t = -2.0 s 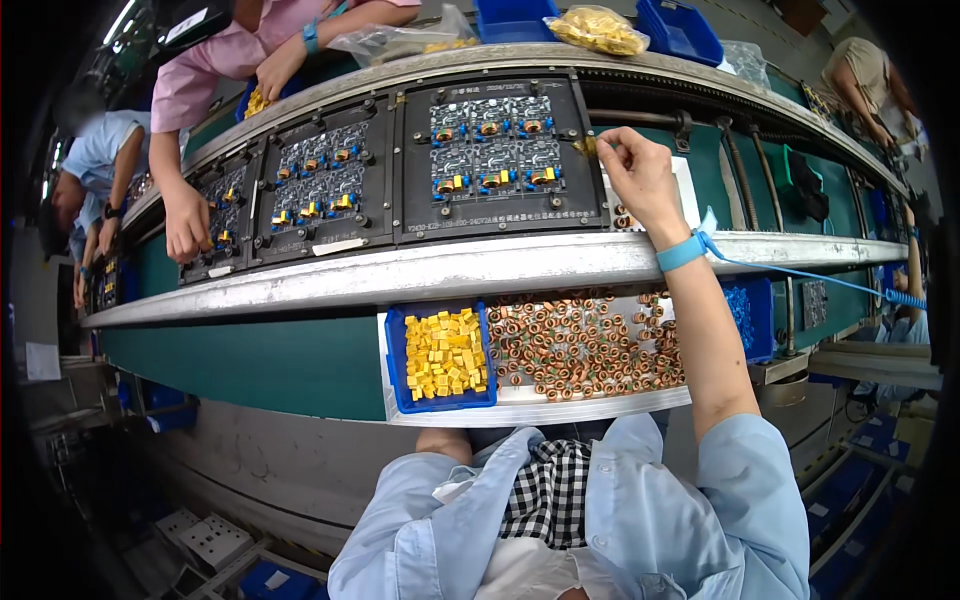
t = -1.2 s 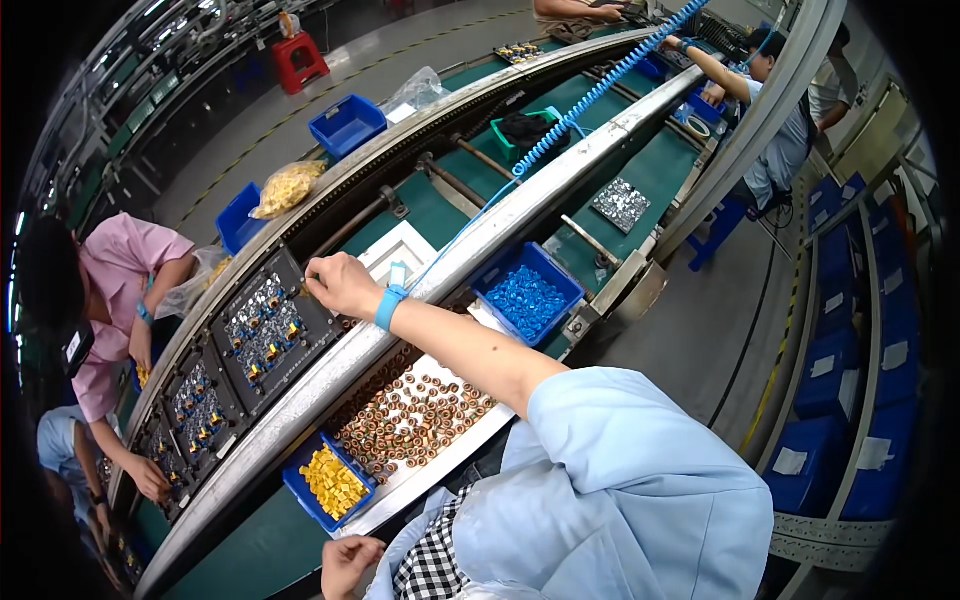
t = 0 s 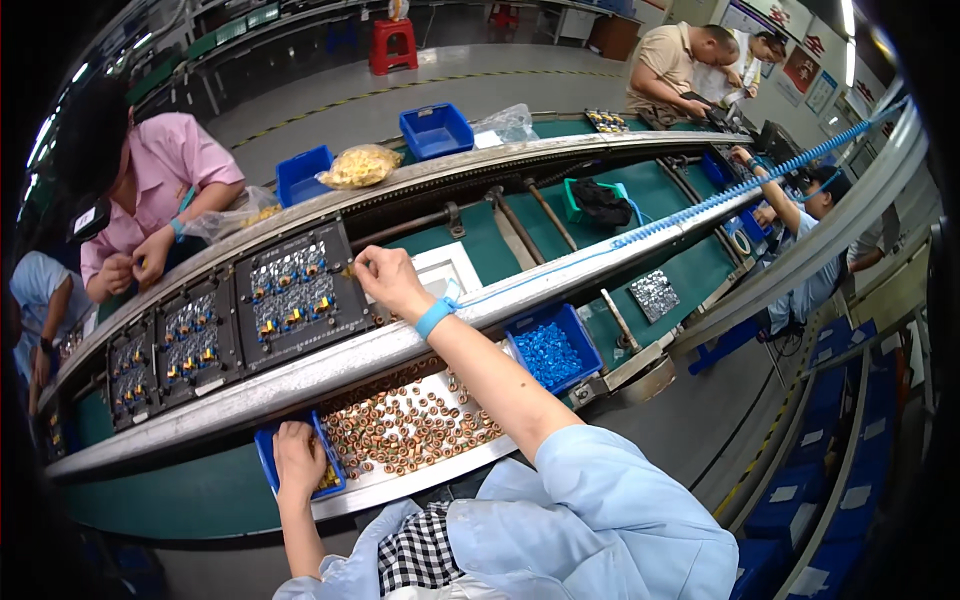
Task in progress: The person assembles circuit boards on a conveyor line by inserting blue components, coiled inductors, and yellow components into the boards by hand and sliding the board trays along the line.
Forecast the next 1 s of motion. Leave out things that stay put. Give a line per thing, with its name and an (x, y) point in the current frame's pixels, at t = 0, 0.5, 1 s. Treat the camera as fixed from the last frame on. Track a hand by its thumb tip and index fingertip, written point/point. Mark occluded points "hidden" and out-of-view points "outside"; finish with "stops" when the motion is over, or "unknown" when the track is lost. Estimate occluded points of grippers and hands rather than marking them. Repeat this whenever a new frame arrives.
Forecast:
left hand: (315, 441)/(313, 439) (325, 437)/(324, 444) (331, 452)/(324, 452)

